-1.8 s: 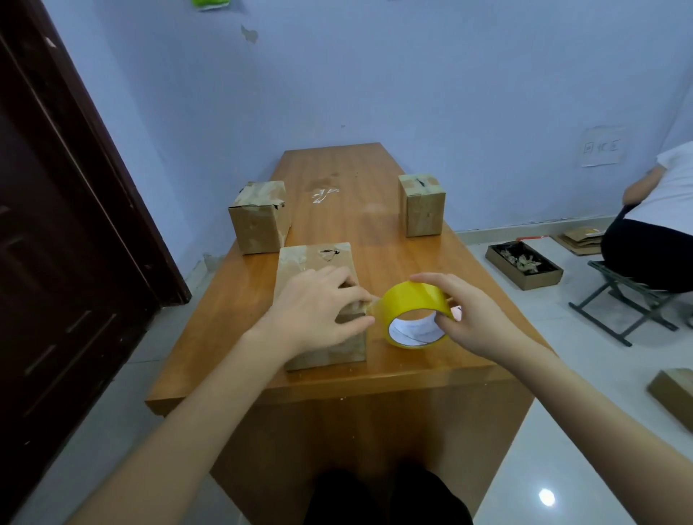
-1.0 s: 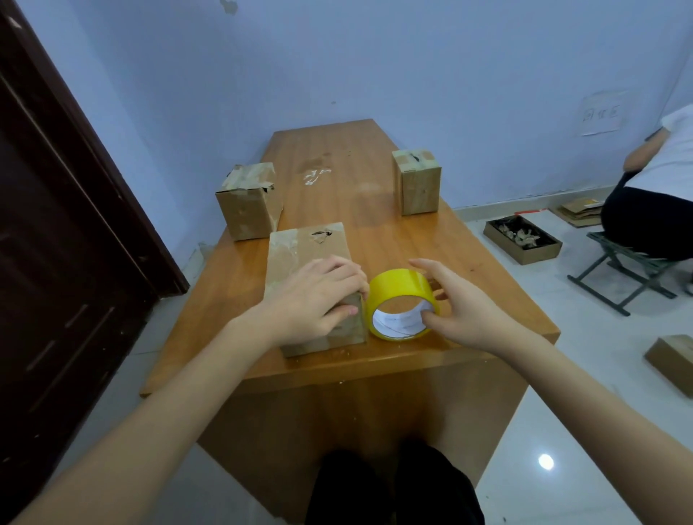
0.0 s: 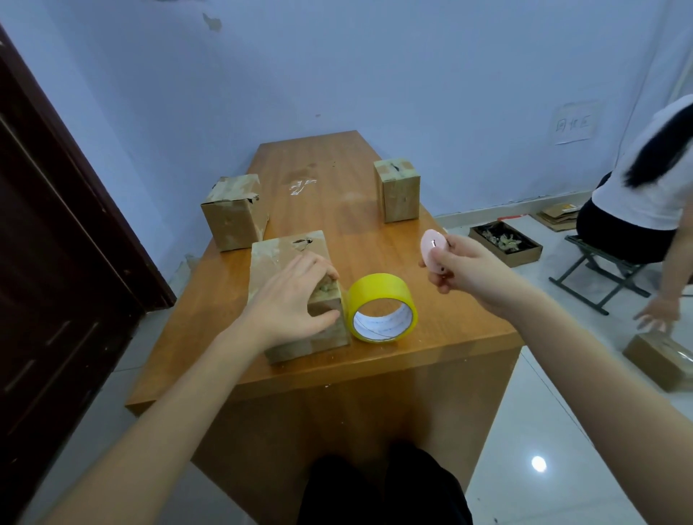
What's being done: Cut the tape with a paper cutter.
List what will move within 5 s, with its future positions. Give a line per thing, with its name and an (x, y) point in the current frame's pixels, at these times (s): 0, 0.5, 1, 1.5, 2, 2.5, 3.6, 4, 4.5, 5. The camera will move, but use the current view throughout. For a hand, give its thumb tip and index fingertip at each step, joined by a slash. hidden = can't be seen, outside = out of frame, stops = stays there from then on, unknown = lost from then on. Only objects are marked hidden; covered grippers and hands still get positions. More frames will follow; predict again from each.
small pink oval paper cutter: (434, 250) (402, 252) (362, 261) (350, 284) (352, 292) (393, 267) (445, 288) (442, 294) (438, 306) (438, 306)
right hand: (431, 247)/(424, 258) (397, 236)/(406, 259) (357, 252)/(361, 255) (356, 274)/(352, 293) (358, 273)/(352, 294) (397, 250)/(384, 262) (449, 283)/(447, 280) (445, 282)/(445, 281) (429, 256)/(423, 252) (346, 286)/(353, 300)

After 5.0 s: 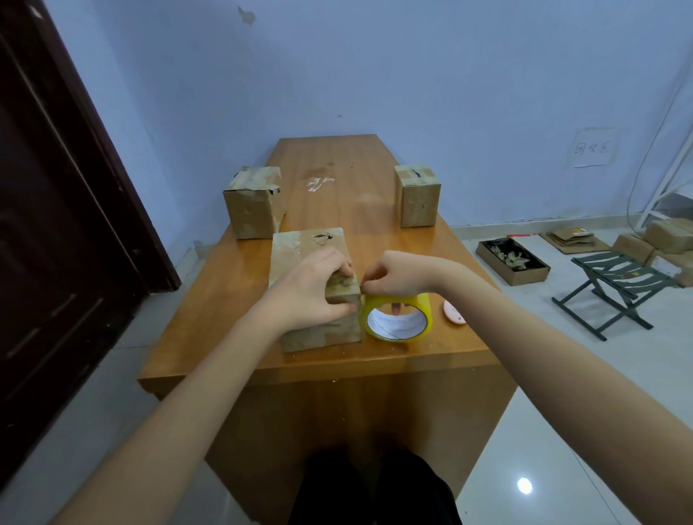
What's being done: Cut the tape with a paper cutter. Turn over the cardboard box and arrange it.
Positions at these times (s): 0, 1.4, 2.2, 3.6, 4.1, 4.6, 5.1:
brown cardboard box: (314, 288) (318, 287) (313, 286) (285, 289) (325, 285) (334, 295) (333, 295)
yellow tape roll: (396, 310) (436, 316) (419, 307) (416, 314) stops
left hand: (355, 307)/(349, 279) (359, 305)/(365, 278) (369, 304)/(361, 290) (265, 296)/(242, 278) (288, 254)/(293, 243) (300, 274)/(301, 256) (300, 275)/(304, 256)
right hand: (364, 284)/(369, 298) (401, 274)/(404, 284) (393, 316)/(379, 280) (311, 234)/(323, 223) (354, 263)/(367, 276) (333, 293)/(323, 283) (339, 315)/(328, 292)

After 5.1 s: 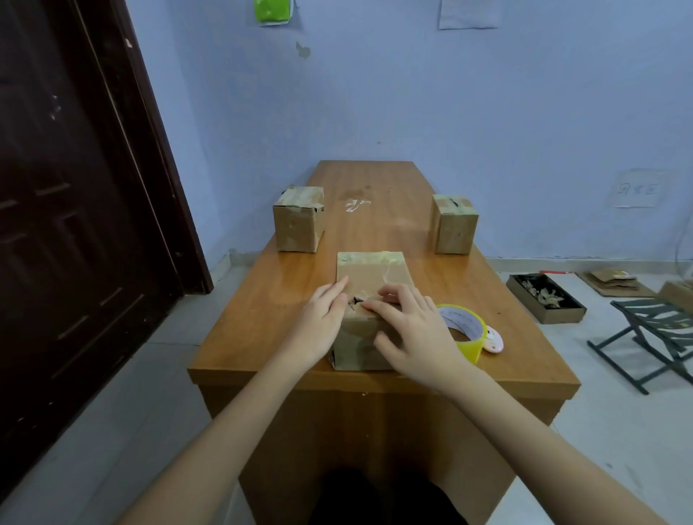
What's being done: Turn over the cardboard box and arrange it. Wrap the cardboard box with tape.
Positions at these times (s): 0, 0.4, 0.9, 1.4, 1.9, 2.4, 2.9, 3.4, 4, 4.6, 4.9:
yellow tape roll: (456, 334) (456, 334) (456, 334) (456, 334) (456, 334) (482, 326) (521, 304) (417, 257) (385, 249) (384, 266) (408, 269)
left hand: (343, 289)/(348, 272) (359, 304)/(360, 277) (355, 311)/(355, 281) (358, 313)/(354, 280) (347, 325)/(353, 299) (384, 310)/(374, 261) (451, 291)/(453, 273) (363, 231)/(367, 242) (336, 246)/(340, 258) (327, 264)/(325, 283) (315, 263)/(317, 280)
right hand: (379, 330)/(368, 307) (378, 347)/(370, 303) (370, 343)/(362, 313) (370, 341)/(367, 308) (425, 309)/(444, 261) (458, 346)/(481, 287) (497, 331)/(505, 252) (400, 270)/(431, 221) (411, 250)/(407, 246) (409, 258)/(421, 258) (421, 256)/(432, 250)

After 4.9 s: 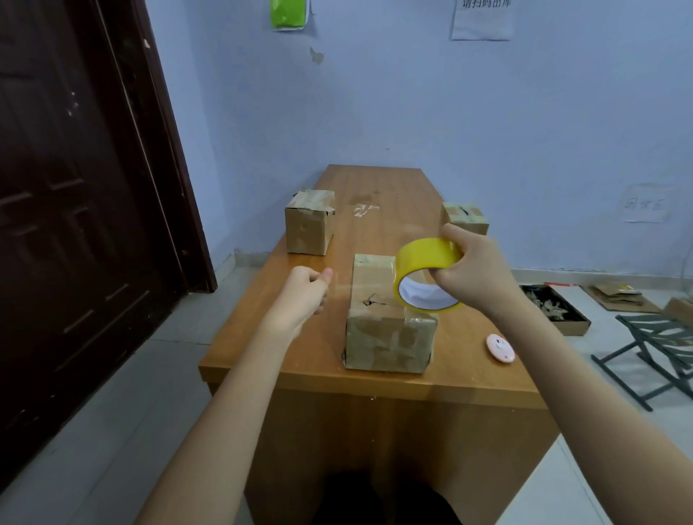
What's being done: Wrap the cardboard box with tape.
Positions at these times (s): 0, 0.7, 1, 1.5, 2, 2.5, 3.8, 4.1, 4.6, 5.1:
brown cardboard box: (391, 314) (391, 314) (391, 314) (391, 314) (390, 314) (390, 313) (390, 312) (385, 310) (386, 300) (398, 302)
yellow tape roll: (429, 274) (428, 279) (424, 279) (423, 275) (442, 274) (444, 276) (468, 302) (467, 304) (465, 284) (453, 276)
left hand: (330, 266)/(330, 282) (343, 285)/(333, 305) (345, 291)/(348, 318) (398, 310)/(376, 277) (409, 325)/(378, 277) (423, 329)/(400, 273) (423, 325)/(405, 271) (437, 339)/(424, 282) (446, 309)/(427, 253) (421, 295)/(395, 241)
right hand: (436, 262)/(448, 257) (414, 257)/(403, 243) (406, 255)/(390, 237) (407, 262)/(393, 224) (460, 283)/(454, 275) (448, 287)/(447, 283) (451, 319)/(449, 313) (447, 320)/(441, 316) (439, 301)/(432, 310) (453, 291)/(453, 284)

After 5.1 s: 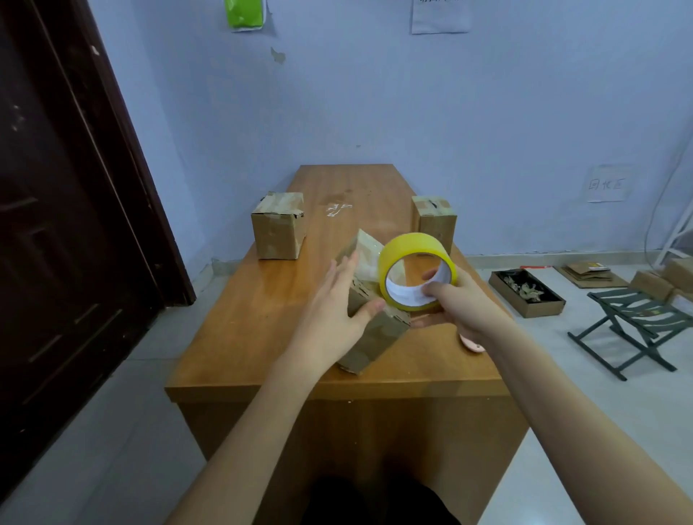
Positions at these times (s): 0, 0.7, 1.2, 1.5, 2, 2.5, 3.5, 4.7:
brown cardboard box: (366, 302) (367, 310) (369, 310) (370, 309) (366, 307) (366, 307) (360, 303) (337, 313)
yellow tape roll: (417, 272) (383, 259) (406, 258) (408, 260) (434, 297) (436, 302) (433, 295) (353, 273)
left hand: (386, 294)/(356, 241) (383, 318)/(348, 264) (397, 312)/(359, 247) (401, 317)/(370, 255) (400, 314)/(369, 258) (419, 313)/(404, 257) (411, 325)/(397, 256) (352, 320)/(320, 271)
right hand: (420, 287)/(419, 279) (399, 268)/(395, 262) (410, 274)/(404, 268) (418, 278)/(411, 266) (433, 311)/(429, 309) (434, 320)/(427, 317) (421, 302)/(425, 297) (370, 279)/(374, 281)

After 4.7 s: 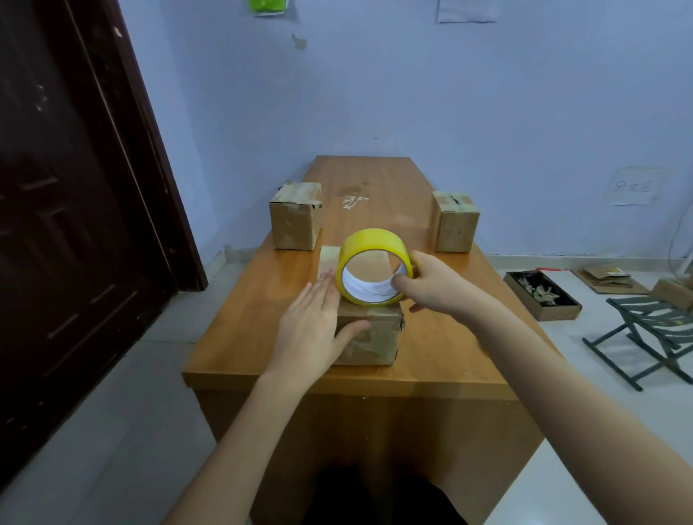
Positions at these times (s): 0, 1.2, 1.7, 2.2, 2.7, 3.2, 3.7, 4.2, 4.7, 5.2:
brown cardboard box: (357, 307) (365, 307) (365, 305) (364, 303) (362, 304) (373, 298) (381, 298) (381, 309) stops
yellow tape roll: (375, 267) (425, 270) (441, 299) (441, 299) (441, 298) (446, 278) (420, 264) (389, 259) (410, 261) (415, 257)
left hand: (373, 316)/(342, 264) (380, 314)/(357, 265) (381, 315)/(357, 267) (414, 314)/(402, 267) (409, 332)/(371, 285) (412, 305)/(395, 271) (374, 294)/(345, 265) (394, 319)/(351, 288) (394, 317)/(352, 291) (414, 312)/(375, 249)
right hand: (392, 275)/(396, 276) (422, 284)/(419, 285) (452, 308)/(450, 310) (452, 303)/(450, 306) (453, 304)/(450, 306) (423, 295)/(424, 292) (430, 278)/(426, 275) (400, 274)/(397, 268) (424, 273)/(414, 271) (417, 270)/(414, 268)

